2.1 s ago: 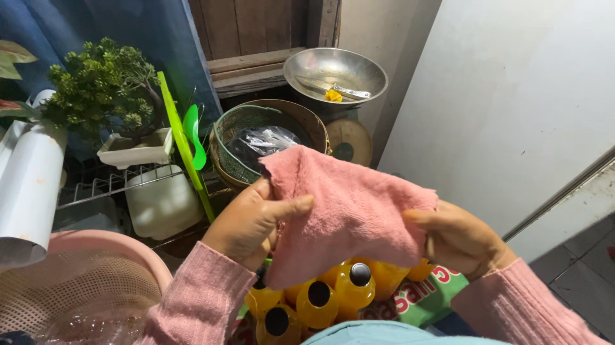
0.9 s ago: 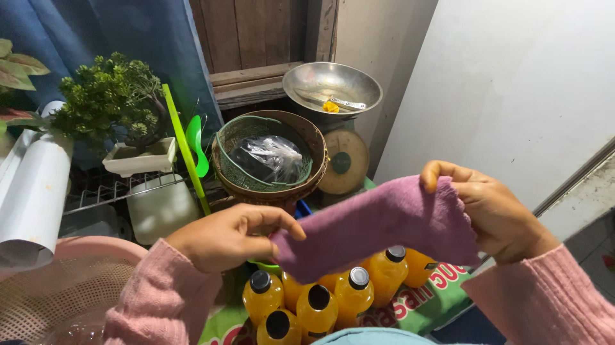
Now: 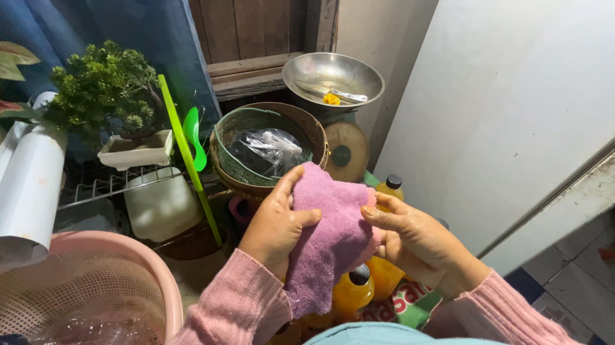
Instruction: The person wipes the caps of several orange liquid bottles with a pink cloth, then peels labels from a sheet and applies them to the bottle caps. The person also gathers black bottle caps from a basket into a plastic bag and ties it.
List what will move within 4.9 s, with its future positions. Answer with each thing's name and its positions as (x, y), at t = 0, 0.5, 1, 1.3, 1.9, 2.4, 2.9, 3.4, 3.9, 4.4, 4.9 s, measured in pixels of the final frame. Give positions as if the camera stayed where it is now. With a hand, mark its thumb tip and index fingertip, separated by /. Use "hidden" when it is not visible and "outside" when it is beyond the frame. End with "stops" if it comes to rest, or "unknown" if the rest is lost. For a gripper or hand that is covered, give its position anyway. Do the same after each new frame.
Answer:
pink cloth: (329, 230) (345, 245) (363, 231) (354, 218) (357, 228) (345, 212) (351, 199) (386, 222) (361, 262) stops
left hand: (319, 213)/(306, 172) (319, 226)/(323, 211) (307, 192)/(326, 191) (326, 210)/(334, 203) (329, 203)/(345, 202) (322, 208)/(329, 192) (315, 197)/(330, 197) (355, 266)/(341, 234) (350, 288)/(339, 268) stops
right hand: (371, 210)/(351, 198) (371, 211)/(358, 204) (387, 201)/(378, 200) (399, 170)/(363, 175) (381, 182)/(357, 173) (373, 209)/(357, 201) (406, 165)/(376, 172) (386, 222)/(377, 201) (361, 278)/(357, 255) (365, 277)/(364, 253) (363, 274)/(367, 256)

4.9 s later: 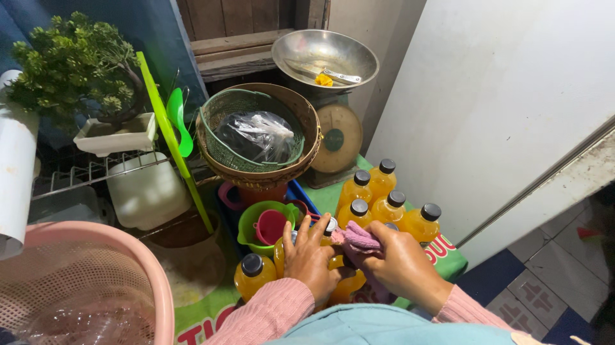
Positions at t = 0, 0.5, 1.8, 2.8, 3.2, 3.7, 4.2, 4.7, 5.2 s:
pink cloth: (360, 244) (387, 227) (388, 225) (419, 232) (319, 159) (281, 138) (271, 147) stops
left hand: (347, 275)/(334, 258) (355, 262)/(336, 228) (357, 241)/(348, 216) (418, 222)/(401, 201) (312, 156)/(271, 149) (262, 129)/(237, 116) (380, 160)/(378, 154) (364, 186)/(366, 175) (354, 183)/(351, 172)
right hand: (360, 259)/(363, 240) (385, 228)/(386, 209) (388, 223)/(386, 216) (445, 228)/(422, 223) (470, 215)/(446, 214) (461, 192)/(442, 192) (423, 166)/(415, 161) (388, 181)/(375, 167) (384, 179)/(376, 167)

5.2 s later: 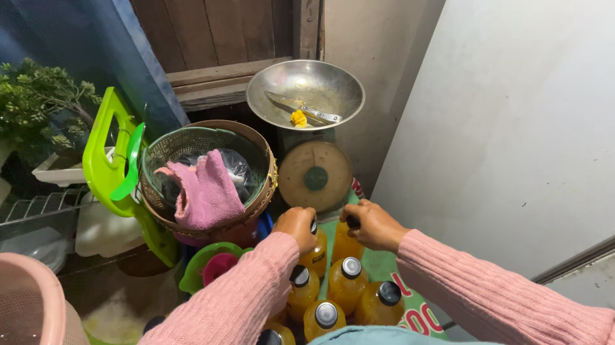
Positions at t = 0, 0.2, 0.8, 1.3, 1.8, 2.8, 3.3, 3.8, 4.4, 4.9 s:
orange juice bottle with black cap: (312, 249) (309, 243) (313, 231) (312, 229) (310, 229) (292, 230) stops
orange juice bottle with black cap: (347, 241) (346, 237) (343, 220) (338, 220) (336, 218) (299, 241) stops
orange juice bottle with black cap: (347, 285) (347, 285) (347, 285) (347, 285) (347, 285) (337, 292) (335, 277) (311, 254) stops
left hand: (312, 235)/(312, 222) (313, 225)/(309, 214) (311, 217)/(312, 203) (310, 213)/(311, 201) (317, 219)/(310, 197) (302, 301)/(299, 281) (302, 299)/(299, 292) (299, 305)/(296, 294) stops
right hand: (350, 235)/(344, 219) (351, 226)/(346, 210) (350, 212)/(344, 199) (347, 208)/(337, 196) (339, 209)/(334, 188) (342, 291)/(335, 265) (341, 268)/(338, 248) (310, 243)/(311, 224) (296, 232)/(310, 225) (321, 247)/(307, 234)

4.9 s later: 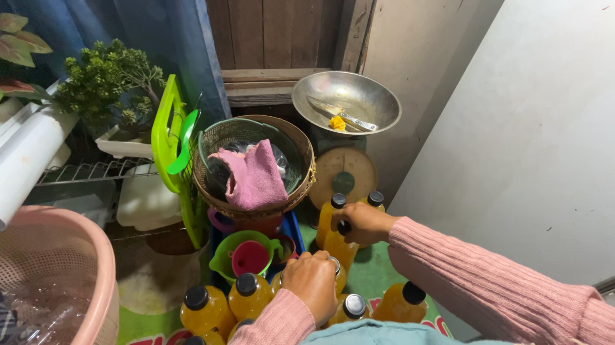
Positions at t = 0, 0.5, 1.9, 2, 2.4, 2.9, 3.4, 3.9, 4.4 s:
orange juice bottle with black cap: (401, 305) (401, 305) (401, 305) (401, 305) (401, 305) (394, 306) (386, 278) (379, 255) (374, 248)
left hand: (330, 290)/(330, 278) (327, 290)/(330, 278) (328, 268)/(329, 267) (328, 267)/(328, 266) stops
right hand: (349, 240)/(336, 227) (352, 242)/(345, 227) (342, 236)/(342, 215) (345, 236)/(347, 210) (419, 289)/(400, 265) (408, 312)/(397, 290) (402, 270)/(396, 252) (396, 244)/(385, 230) (390, 236)/(378, 224)

